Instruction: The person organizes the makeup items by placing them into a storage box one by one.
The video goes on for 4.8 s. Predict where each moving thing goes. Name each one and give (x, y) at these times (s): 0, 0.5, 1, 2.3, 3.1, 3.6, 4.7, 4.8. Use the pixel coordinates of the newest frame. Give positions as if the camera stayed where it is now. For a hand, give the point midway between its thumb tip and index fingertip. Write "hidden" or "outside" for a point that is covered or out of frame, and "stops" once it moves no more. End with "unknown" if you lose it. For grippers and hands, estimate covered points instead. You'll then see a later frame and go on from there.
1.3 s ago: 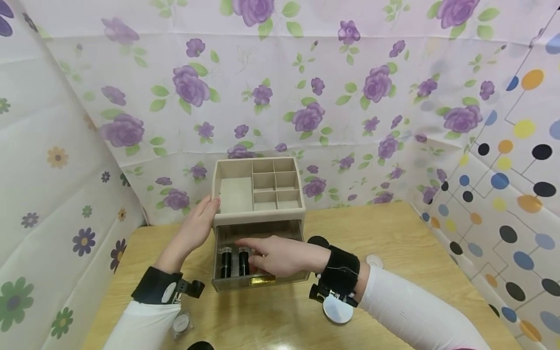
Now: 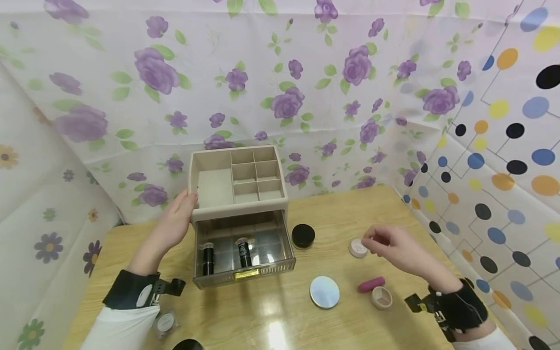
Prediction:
bright pink lipstick tube: (371, 284) (371, 284) (369, 284) (364, 281) (363, 279) (362, 276) (320, 227) (301, 227)
right hand: (358, 241) (371, 266) (359, 282) (355, 281) (354, 279) (355, 277) (311, 213) (290, 214)

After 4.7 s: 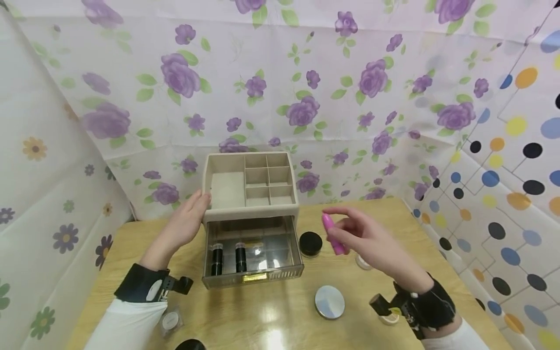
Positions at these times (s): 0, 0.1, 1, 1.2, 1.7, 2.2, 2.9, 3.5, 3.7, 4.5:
bright pink lipstick tube: (333, 234) (314, 233) (258, 248) (254, 248) (248, 256) (251, 256) stops
right hand: (322, 220) (302, 220) (254, 248) (252, 250) (245, 245) (249, 237) (251, 229) (309, 208) (319, 212) (289, 198)

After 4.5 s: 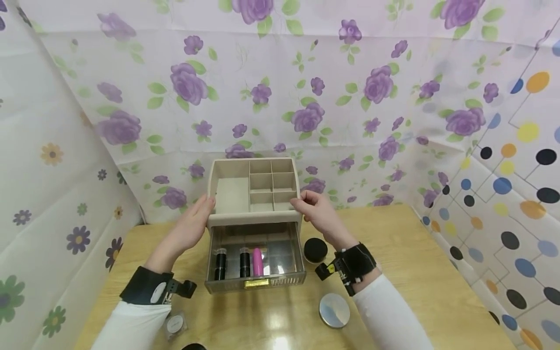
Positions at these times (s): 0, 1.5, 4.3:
left hand: (213, 194) (121, 300) unknown

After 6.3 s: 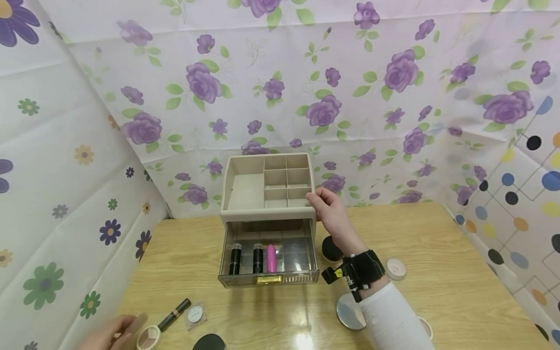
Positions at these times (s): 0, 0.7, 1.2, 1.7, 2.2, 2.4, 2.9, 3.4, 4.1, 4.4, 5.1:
beige lipstick tube: hidden (154, 297) (163, 283) (177, 267) (203, 240) (230, 234) (278, 231) (300, 233) (305, 237) hidden hidden

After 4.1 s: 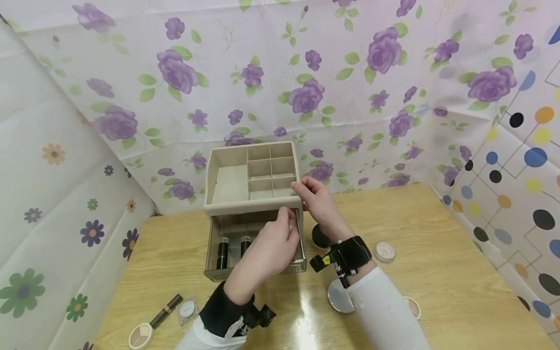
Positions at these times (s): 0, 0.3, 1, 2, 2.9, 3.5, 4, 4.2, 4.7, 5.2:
beige lipstick tube: (292, 227) hidden hidden hidden (293, 243) stops
left hand: (292, 221) (292, 225) (293, 227) (292, 222) (277, 214) (246, 219) (214, 229) (201, 233) (173, 245) (172, 278)

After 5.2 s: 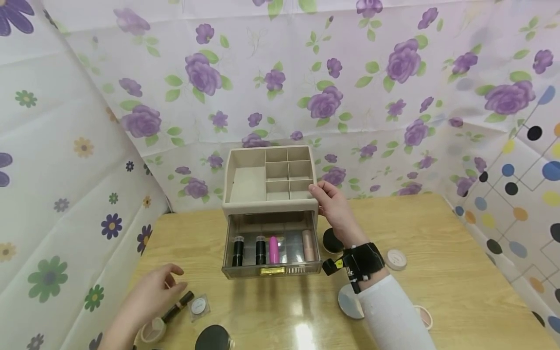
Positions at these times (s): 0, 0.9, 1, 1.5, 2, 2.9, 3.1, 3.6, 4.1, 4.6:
slim dark cosmetic stick: (178, 306) (179, 306) (179, 306) (180, 305) (178, 303) (177, 286) (182, 276) (191, 251) (195, 237) (204, 234)
left hand: (186, 275) (184, 295) (184, 295) (184, 295) (184, 293) (180, 284) (185, 271) (193, 247) (197, 222) (207, 217)

